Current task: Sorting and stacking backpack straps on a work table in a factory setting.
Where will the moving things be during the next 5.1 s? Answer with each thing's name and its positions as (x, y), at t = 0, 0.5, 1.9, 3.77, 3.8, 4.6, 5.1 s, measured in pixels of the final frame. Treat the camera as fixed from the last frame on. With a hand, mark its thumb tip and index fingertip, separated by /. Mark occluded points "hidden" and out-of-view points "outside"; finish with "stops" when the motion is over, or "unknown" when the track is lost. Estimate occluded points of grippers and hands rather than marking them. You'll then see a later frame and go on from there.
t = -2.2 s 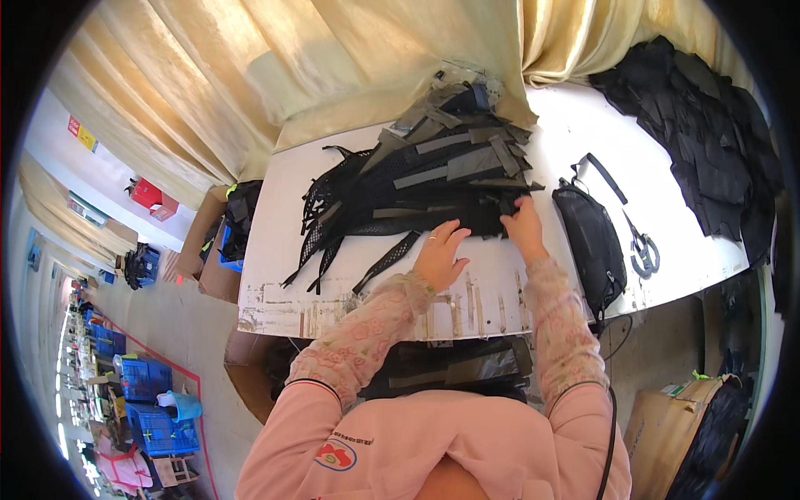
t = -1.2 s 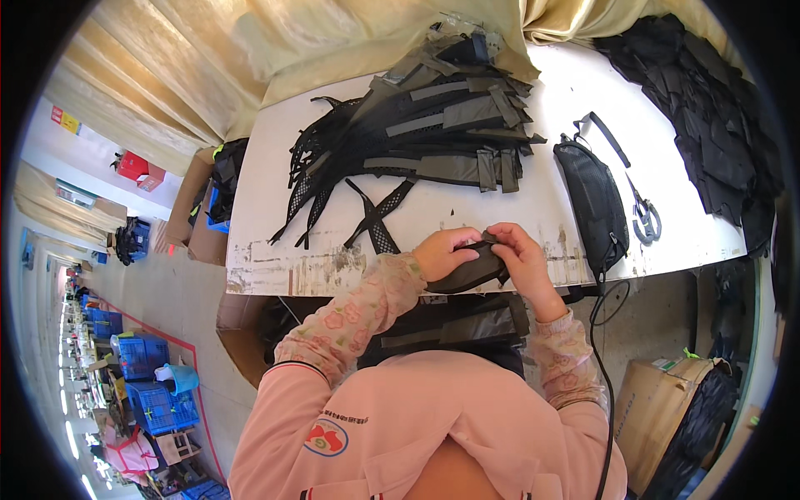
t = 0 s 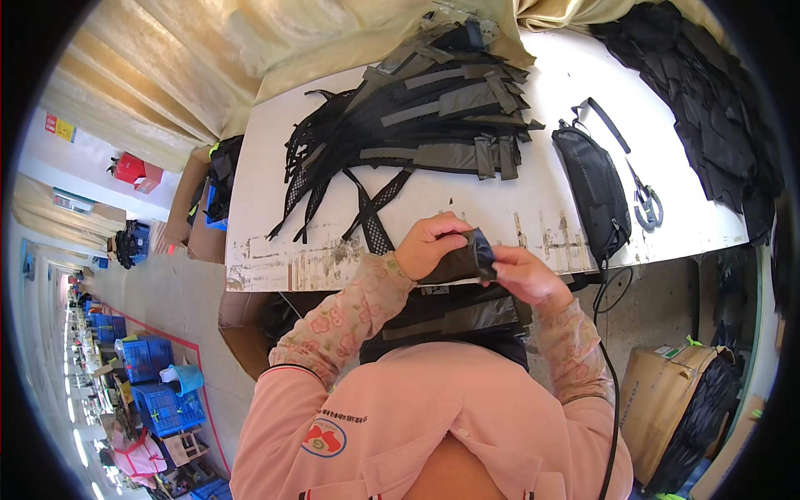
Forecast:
black and gray mesh backpack strap: (444, 269) (429, 279) hidden hidden hidden hidden hidden
black and gray mesh backpack strap: hidden hidden (408, 184) (421, 275) (424, 275) (454, 277) hidden
left hand: (464, 244)/(474, 239) (467, 253)/(469, 246) (447, 216)/(444, 194) (453, 229)/(463, 223) (451, 227)/(461, 222) (459, 299)/(464, 280) (377, 174)/(372, 167)
right hand: (495, 263)/(477, 251) (500, 242)/(499, 233) (473, 218)/(486, 215) (484, 262)/(465, 255) (482, 258)/(465, 252) (509, 254)/(518, 257) (519, 322)/(527, 312)

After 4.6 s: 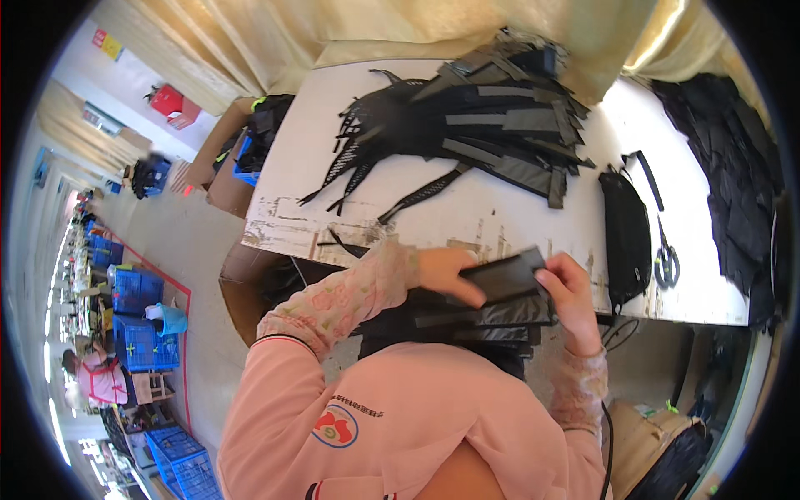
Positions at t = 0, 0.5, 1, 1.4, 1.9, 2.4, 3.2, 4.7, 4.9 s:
black and gray mesh backpack strap: hidden hidden (451, 87) (424, 46) (494, 270) (498, 290) (459, 275) (471, 328) (480, 324)
left hand: (483, 304)/(488, 288) (428, 165)/(423, 157) (447, 93)/(440, 87) (415, 36)/(410, 29) (534, 241)/(531, 236) (533, 278)/(527, 262) (494, 255)/(504, 251) (467, 347)/(477, 328) (465, 350)/(472, 326)
right hand: (539, 273)/(545, 278) (523, 342)/(533, 334) (534, 327)/(541, 326) (547, 307)/(553, 304) (538, 252)/(551, 228) (546, 260)/(544, 259) (515, 277)/(501, 269) (541, 312)/(542, 306) (570, 242)/(578, 235)

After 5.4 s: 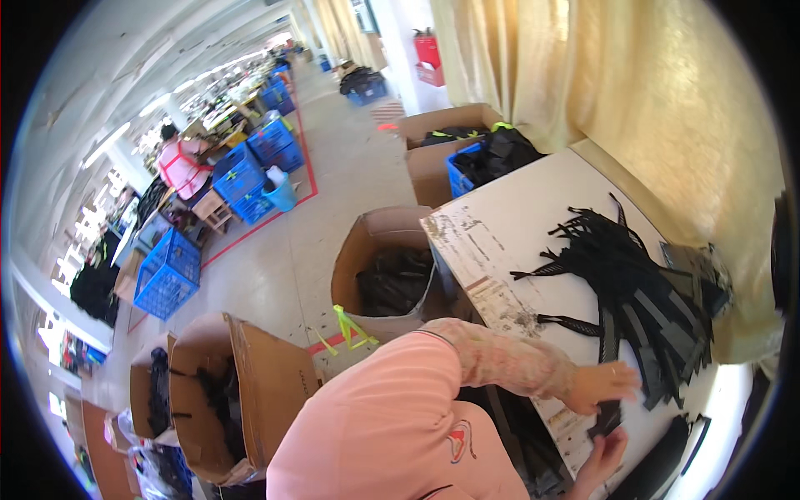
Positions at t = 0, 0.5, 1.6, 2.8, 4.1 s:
black and gray mesh backpack strap: (609, 356) (574, 364) (575, 374) (554, 394) hidden
left hand: (601, 410)/(628, 403) (609, 427)/(609, 417) (596, 434)/(604, 431) (581, 417)/(574, 411) (587, 341)/(625, 321)
right hand: (601, 438)/(622, 427) (609, 434)/(628, 422) (599, 439)/(602, 422) (601, 428)/(606, 426) (587, 401)/(619, 389)

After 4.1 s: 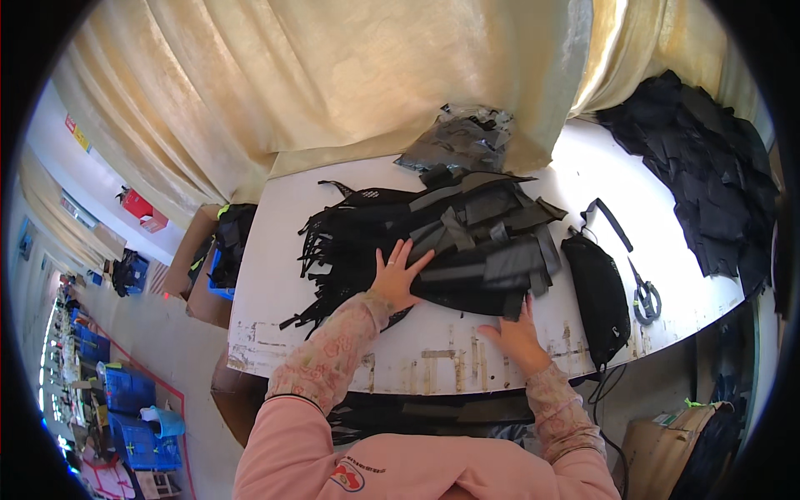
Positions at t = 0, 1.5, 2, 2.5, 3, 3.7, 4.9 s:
pile of black and gray backpack straps: (419, 244) (432, 274) stops
black and gray mesh backpack strap: hidden (476, 369) (476, 378) (470, 375) (441, 386) (434, 411) hidden
left hand: (425, 302)/(433, 254) (499, 357)/(489, 347) (485, 374)/(481, 368) (475, 358)/(486, 352) (479, 369)/(478, 360) (397, 429)/(396, 413) (498, 349)/(490, 345)
right hand: (481, 333)/(495, 295) (510, 355)/(511, 339) (513, 349)/(511, 356) (499, 391)/(491, 381) (508, 355)/(511, 351) (544, 408)/(551, 405) (492, 365)/(513, 343)

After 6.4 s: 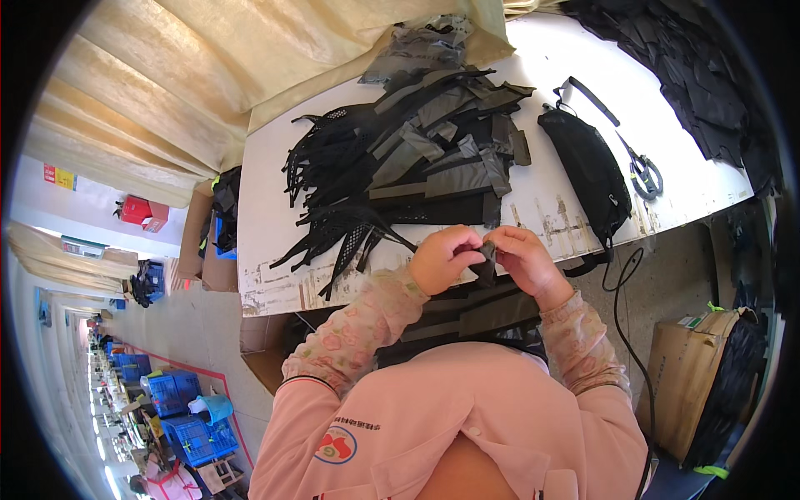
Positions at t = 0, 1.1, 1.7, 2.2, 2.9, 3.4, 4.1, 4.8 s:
black and gray mesh backpack strap: (460, 267) (445, 273) (430, 312) (445, 326) hidden hidden hidden hidden
black and gray mesh backpack strap: hidden hidden hidden (402, 217) (399, 192) (454, 239) (414, 263) (448, 262)
left hand: (481, 259)/(477, 251) (476, 245)/(475, 250) (397, 330)/(393, 312) (438, 352)/(431, 335) (430, 354)/(432, 327) (465, 239)/(466, 220) (480, 259)/(469, 253) (453, 245)/(461, 236)
right hand: (499, 238)/(490, 241) (487, 246)/(491, 251) (551, 290)/(557, 284) (453, 282)/(449, 266) (490, 187)/(499, 167) (482, 238)/(489, 216) (483, 227)/(490, 226) (484, 273)/(477, 269)

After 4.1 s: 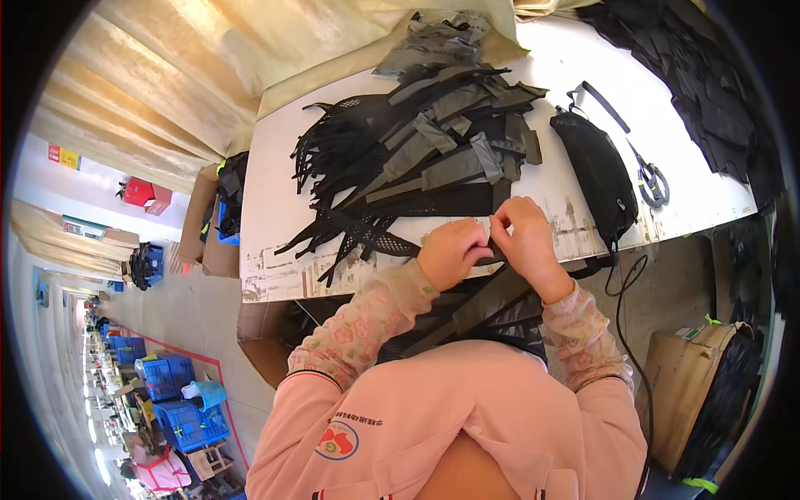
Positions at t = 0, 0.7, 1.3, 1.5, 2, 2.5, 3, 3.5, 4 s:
black and gray mesh backpack strap: (422, 254) (458, 254) (439, 276) (440, 279) (453, 321) (453, 329) hidden hidden hidden
black and gray mesh backpack strap: hidden hidden hidden hidden hidden (420, 188) (399, 213) (444, 246) (459, 249)
left hand: (488, 254)/(477, 247) (462, 238)/(471, 230) (479, 244)/(480, 238) (483, 244)/(483, 243) (437, 343)/(425, 335) (445, 343)/(431, 338) (449, 208)/(442, 184) (473, 223)/(460, 214) (477, 249)/(464, 243)
right hand: (493, 222)/(499, 221) (492, 268)/(485, 263) (502, 231)/(502, 219) (489, 246)/(488, 246) (565, 299)/(570, 301) (480, 169)/(491, 161) (483, 193)/(484, 185) (486, 221)/(484, 202) (492, 215)/(496, 226)

